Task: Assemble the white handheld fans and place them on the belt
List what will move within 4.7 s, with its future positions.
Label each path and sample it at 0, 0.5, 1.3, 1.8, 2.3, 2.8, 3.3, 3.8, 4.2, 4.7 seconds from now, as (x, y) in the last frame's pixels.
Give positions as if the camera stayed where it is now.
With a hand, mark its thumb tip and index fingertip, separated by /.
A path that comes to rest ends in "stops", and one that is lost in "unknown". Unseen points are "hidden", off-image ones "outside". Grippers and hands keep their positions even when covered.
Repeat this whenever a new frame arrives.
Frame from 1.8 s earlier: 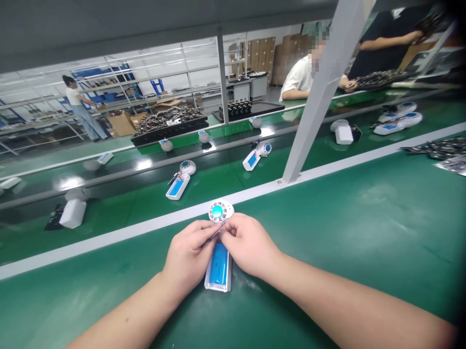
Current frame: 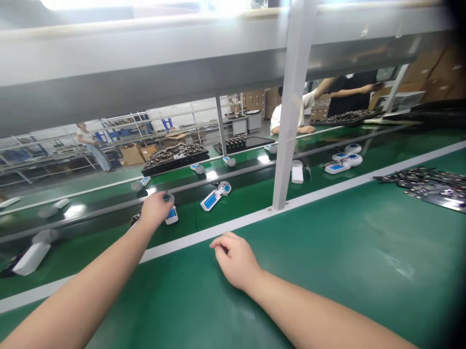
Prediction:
white handheld fan with blue battery: (170, 208) (129, 230) stops
white handheld fan with blue battery: (216, 196) (207, 206) (192, 248) (207, 245) (203, 246) (206, 248) (216, 248) (221, 250) (203, 232) (134, 214)
white handheld fan with blue battery: (297, 172) (297, 172) (297, 172) (297, 172) (297, 172) (297, 172) (297, 172) (297, 172) (297, 172) (220, 190)
left hand: (176, 198)/(171, 194) (209, 211)/(210, 215) (212, 249)/(214, 229) (217, 274)/(220, 261) (211, 263)/(212, 263) (214, 254)/(217, 243) (216, 258)/(223, 244) (211, 259)/(223, 251) (189, 225)/(187, 219) (218, 198)/(212, 193)
right hand: (220, 248)/(210, 248) (228, 233)/(228, 231) (226, 240)/(220, 243) (229, 244)/(228, 247) (229, 243)/(228, 247) (225, 251)/(225, 256) (226, 251)/(227, 258) (222, 250)/(222, 259) (226, 238)/(218, 233) (226, 240)/(222, 238)

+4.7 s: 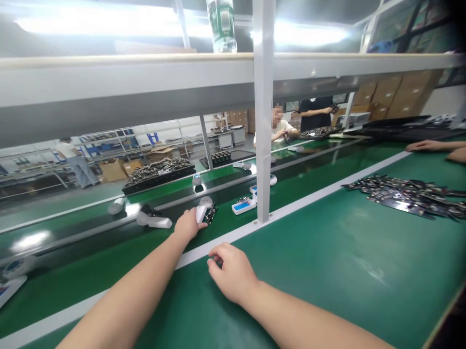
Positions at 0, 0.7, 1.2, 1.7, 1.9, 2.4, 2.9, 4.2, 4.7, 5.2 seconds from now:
white handheld fan with blue battery: (202, 209) (194, 275) (192, 278) (189, 281) (189, 280) (197, 287) (198, 287) hidden hidden hidden
white handheld fan with blue battery: (264, 185) (264, 185) (264, 185) (264, 185) (264, 185) (264, 185) (264, 185) (264, 185) (239, 223) (215, 261)
left hand: (204, 215)/(198, 211) (200, 281)/(206, 274) (202, 256)/(204, 253) (194, 272)/(197, 247) (195, 272)/(205, 253) (200, 277)/(208, 268) (198, 278)/(208, 268) (151, 217)/(142, 206) unknown
right hand: (212, 261)/(208, 259) (214, 257)/(213, 252) (216, 260)/(218, 264) (207, 269)/(203, 271) (209, 271)/(206, 275) (210, 278)/(213, 284) (211, 276)/(210, 284) (202, 272)/(197, 263) (209, 261)/(206, 253) (215, 252)/(222, 260)

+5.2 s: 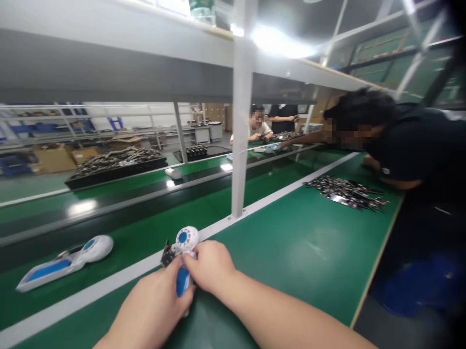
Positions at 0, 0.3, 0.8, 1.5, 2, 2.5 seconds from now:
white handheld fan with blue battery: (185, 264) (181, 277) (174, 281) (176, 286) stops
left hand: (188, 279)/(189, 262) (164, 282)/(166, 269) (159, 266)/(159, 247) (175, 265)/(176, 260) (180, 268)/(179, 254) (178, 271)/(189, 264)
right hand: (186, 253)/(193, 261) (193, 256)/(189, 255) (188, 265)/(183, 269) (186, 270)/(185, 272) stops

